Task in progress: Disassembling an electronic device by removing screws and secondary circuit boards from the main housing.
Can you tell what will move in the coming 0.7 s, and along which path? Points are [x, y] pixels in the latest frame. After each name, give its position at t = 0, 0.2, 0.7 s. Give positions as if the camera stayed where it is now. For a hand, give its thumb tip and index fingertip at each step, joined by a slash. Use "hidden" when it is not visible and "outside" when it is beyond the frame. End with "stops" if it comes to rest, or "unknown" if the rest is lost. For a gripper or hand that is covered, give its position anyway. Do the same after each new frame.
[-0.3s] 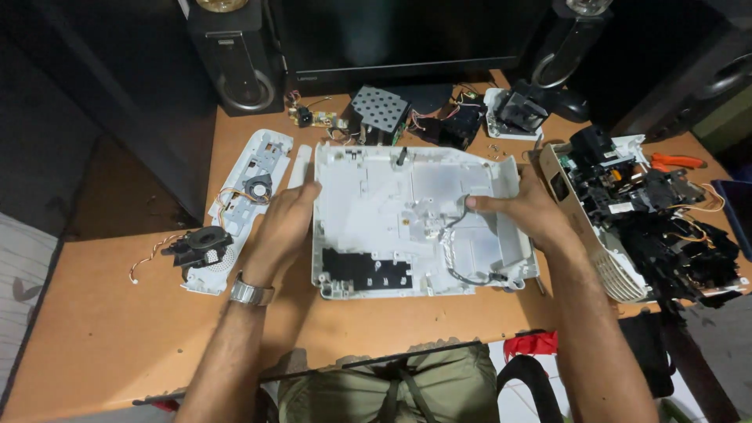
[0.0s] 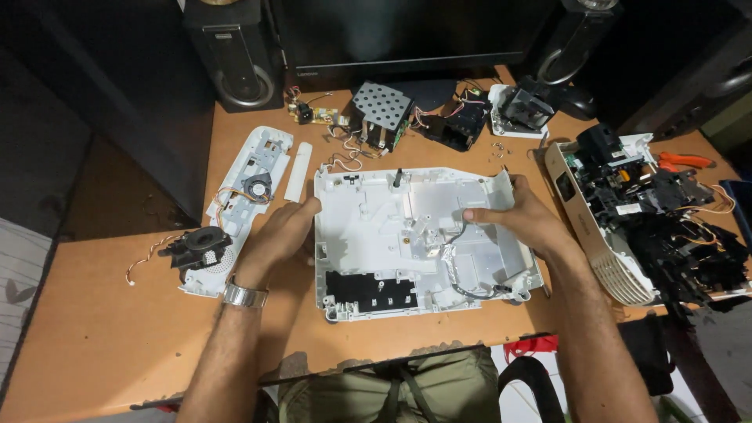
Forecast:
white plastic projector housing: [423, 242] [419, 242] [405, 235]
left hand: [328, 207]/[327, 238] [317, 203]/[317, 232] [306, 202]/[301, 201]
right hand: [464, 214]/[504, 183] [463, 215]/[501, 188] [445, 211]/[493, 179]

